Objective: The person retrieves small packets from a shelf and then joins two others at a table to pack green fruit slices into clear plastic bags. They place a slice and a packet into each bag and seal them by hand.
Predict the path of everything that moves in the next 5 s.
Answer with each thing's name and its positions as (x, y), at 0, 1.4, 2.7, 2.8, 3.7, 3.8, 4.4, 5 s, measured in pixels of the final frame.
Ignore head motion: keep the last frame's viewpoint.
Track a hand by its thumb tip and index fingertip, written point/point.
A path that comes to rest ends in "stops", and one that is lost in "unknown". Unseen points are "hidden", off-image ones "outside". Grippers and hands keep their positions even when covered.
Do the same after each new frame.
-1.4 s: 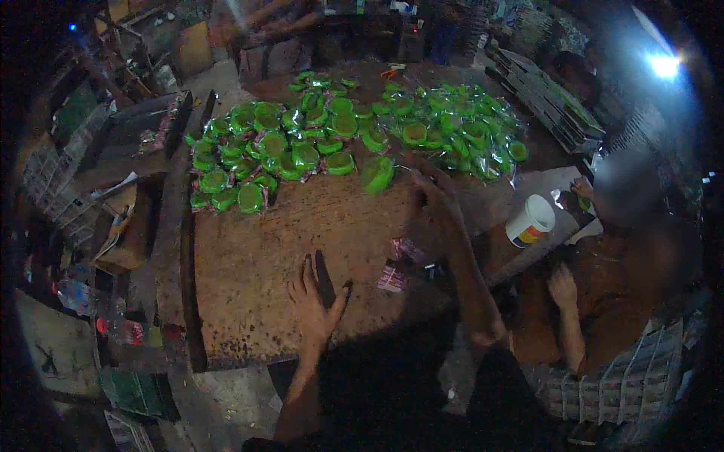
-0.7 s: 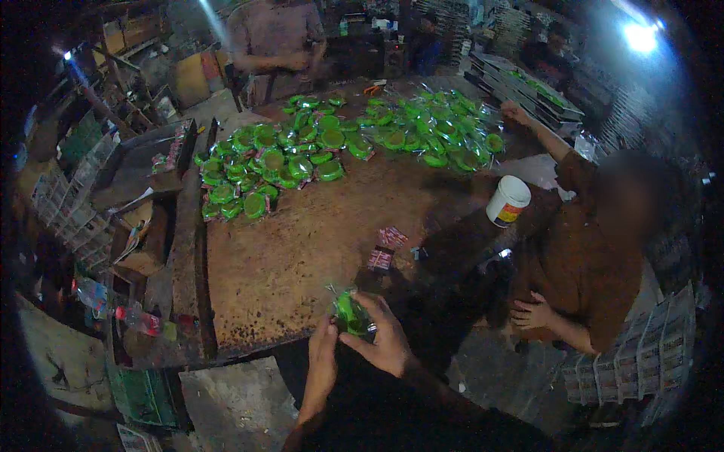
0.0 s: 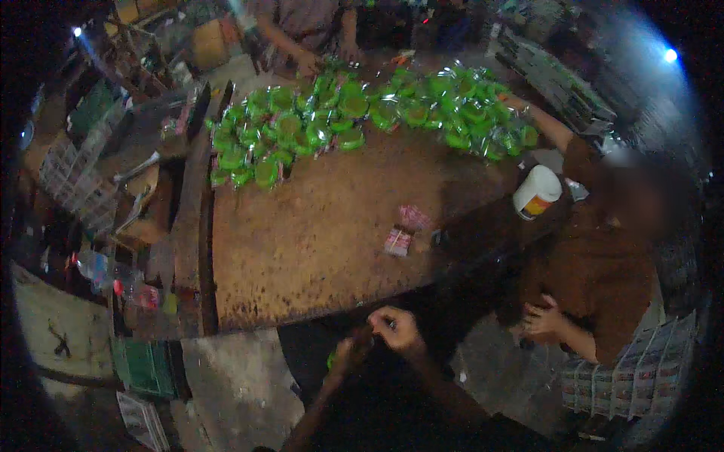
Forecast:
green slice in clear bag: (337, 359) (363, 355) (346, 306) (346, 300) (370, 314) (357, 341) (360, 327) (334, 338)
left hand: (370, 331)/(372, 321) (339, 318)/(331, 304) (320, 298)/(326, 288) (323, 299)/(339, 286) (357, 306)/(366, 304) (359, 310)/(365, 305) (349, 323)/(346, 316) (308, 326)/(305, 321)
right hand: (376, 313)/(374, 311) (368, 293)/(366, 282) (363, 294)/(368, 281) (341, 311)/(349, 282) (354, 312)/(358, 290) (359, 319)/(357, 302) (358, 320)/(358, 309) (325, 327)/(329, 326)

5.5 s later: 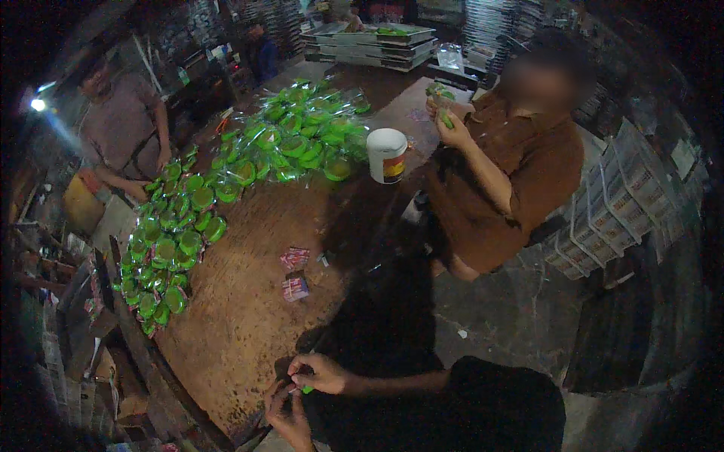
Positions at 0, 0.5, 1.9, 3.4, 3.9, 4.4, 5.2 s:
green slice in clear bag: (304, 388) (289, 391) (275, 378) (271, 405) (291, 403) (292, 399) (296, 405)
small pink and white packet: hidden hidden hidden (285, 368) (297, 381) (292, 383) (299, 382)
left hand: (295, 393)/(290, 389) (310, 392)/(299, 383) (291, 360)/(289, 354) (297, 379)/(290, 372) (299, 386)/(293, 386) (290, 387)/(286, 386) (289, 393)/(288, 392)
right hand: (294, 380)/(292, 375) (303, 374)/(302, 370) (317, 246)/(317, 241) (296, 364)/(293, 359) (298, 381)/(299, 376) (298, 382)/(292, 376) (307, 381)/(307, 375)

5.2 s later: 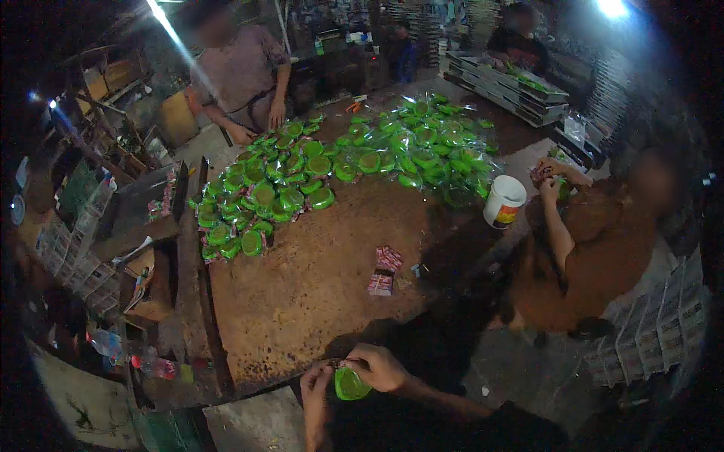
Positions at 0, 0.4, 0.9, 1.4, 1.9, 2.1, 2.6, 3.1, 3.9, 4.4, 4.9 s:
green slice in clear bag: (351, 384) (360, 379) (361, 375) (370, 385) (339, 365) (263, 189) stops
green slice in clear bag: (369, 162) (369, 162) (369, 162) (369, 162) (369, 162) (369, 162) (369, 162) (369, 162) (361, 172) (325, 340) (338, 362)
small metal stapler with orange end: hidden (375, 356) (380, 353) (386, 346) (390, 341) (398, 337) (406, 330) (393, 212) (371, 280) (353, 335) (353, 348)
small pink and white packet: (338, 364) (348, 365) (363, 369) (357, 367) (312, 349) hidden hidden hidden hidden hidden hidden
left hand: (324, 369)/(322, 368) (351, 369)/(349, 366) (364, 372)/(360, 368) (353, 371)/(357, 365) (310, 349)/(309, 345) (240, 309)/(238, 297) (336, 317)/(317, 303) (336, 319)/(316, 304) (337, 319)/(316, 306) (319, 344)/(312, 330) (320, 361)/(306, 347)
right hand: (347, 366)/(349, 361) (350, 356)/(355, 344) (371, 334)/(373, 358) (364, 335)/(364, 350) (369, 340)/(368, 342) (378, 334)/(376, 338) (386, 325)/(384, 330) (380, 217)/(379, 208) (362, 181)/(371, 167) (340, 342)/(348, 318) (343, 352)/(340, 340)

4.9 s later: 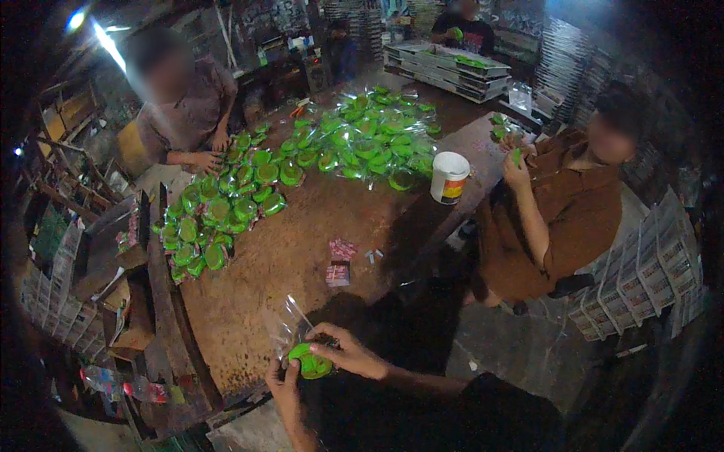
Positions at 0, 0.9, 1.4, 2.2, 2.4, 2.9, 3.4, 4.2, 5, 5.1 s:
green slice in clear bag: (309, 359) (320, 387) (323, 363) (328, 370) (334, 369) (327, 374) (321, 366) (310, 350) (324, 354) (325, 354)
small metal stapler with orange end: (322, 344) (328, 366) (343, 353) (334, 356) (335, 352) (333, 355) (334, 347) (356, 247) hidden hidden
left hand: (293, 361)/(279, 351) (297, 372)/(297, 368) (325, 367)/(321, 365) (318, 365)/(314, 363) (320, 371)/(315, 364) (302, 373)/(307, 369) (308, 359)/(306, 358) (312, 352)/(311, 353) stops
right hand: (312, 349)/(308, 338) (311, 376)/(311, 365) (324, 359)/(320, 352) (318, 359)/(321, 354) (319, 358)/(320, 353) (318, 361)/(318, 357) (322, 351)/(319, 340) (371, 252)/(367, 246) (358, 257)/(354, 244) (359, 260)/(355, 245)

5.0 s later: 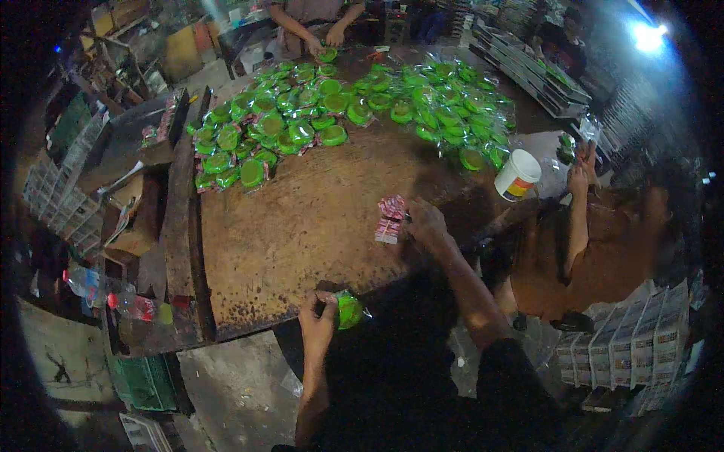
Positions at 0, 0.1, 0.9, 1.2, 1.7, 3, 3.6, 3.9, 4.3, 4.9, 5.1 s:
green slice in clear bag: (347, 310) (348, 310) (354, 313) (356, 314) (354, 322) hidden (339, 299) (216, 190) stops
small metal stapler with orange end: hidden hidden (382, 281) (383, 287) (384, 295) (429, 276) (410, 266) (400, 262) (394, 143) hidden hidden
small pink and white packet: (398, 209) (400, 211) (346, 297) (345, 303) (350, 308) (385, 314) (323, 278) hidden hidden hidden hidden
left hand: (332, 301)/(330, 300) (332, 299)/(330, 300) (340, 305)/(326, 286) (347, 311)/(336, 292) (348, 311)/(344, 306) (390, 315)/(384, 303) (322, 274)/(325, 274) (288, 254)/(266, 244) (318, 258)/(293, 243) stops
right hand: (407, 218)/(406, 204) (406, 221)/(407, 205) (356, 286)/(356, 281) (353, 297)/(354, 294) (357, 309)/(358, 301) (388, 281)/(390, 279) (399, 272)/(399, 273) (386, 255)/(383, 259) (390, 146)/(390, 133) (397, 155)/(394, 149) (394, 153)/(395, 139)

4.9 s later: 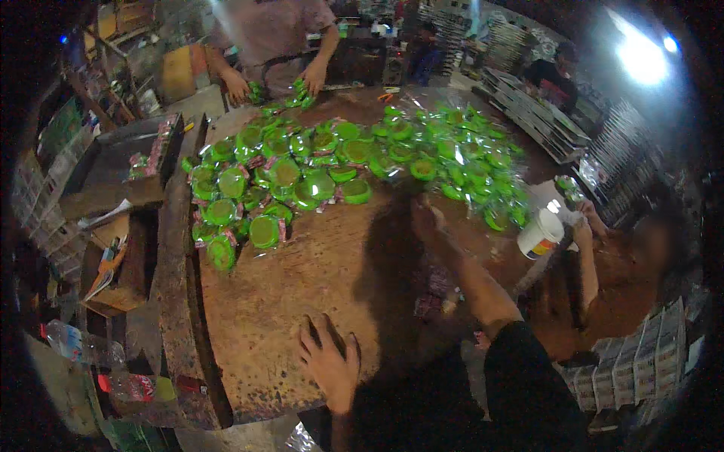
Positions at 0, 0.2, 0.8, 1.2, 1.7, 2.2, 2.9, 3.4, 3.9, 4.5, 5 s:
green slice in clear bag: (423, 169) (423, 169) (405, 175) (402, 182) (425, 424) (422, 422) (412, 431) (409, 397) (431, 401) (428, 395) (415, 399)
small metal stapler with orange end: hidden hidden hidden (400, 190) (439, 378) (443, 368) (401, 402) (392, 396) (403, 381) (404, 376) (398, 392)
left hand: (349, 339)/(320, 318) (348, 338)/(321, 318) (347, 336)/(320, 319) (345, 335)/(318, 315) (390, 392)/(378, 374) (384, 379)/(386, 376) (362, 407)/(366, 402) (370, 402)/(368, 395) (384, 403)/(382, 389) (386, 397)/(380, 384) (373, 395)/(367, 389)
right hand: (416, 211)/(412, 203) (412, 208)/(413, 193) (394, 197)/(400, 186) (392, 190)/(396, 181) (417, 359)/(410, 362) (413, 363)/(427, 353) (376, 406)/(372, 393) (376, 400)/(374, 398) (384, 388)/(384, 377) (386, 379)/(386, 373) (383, 393)/(382, 383)

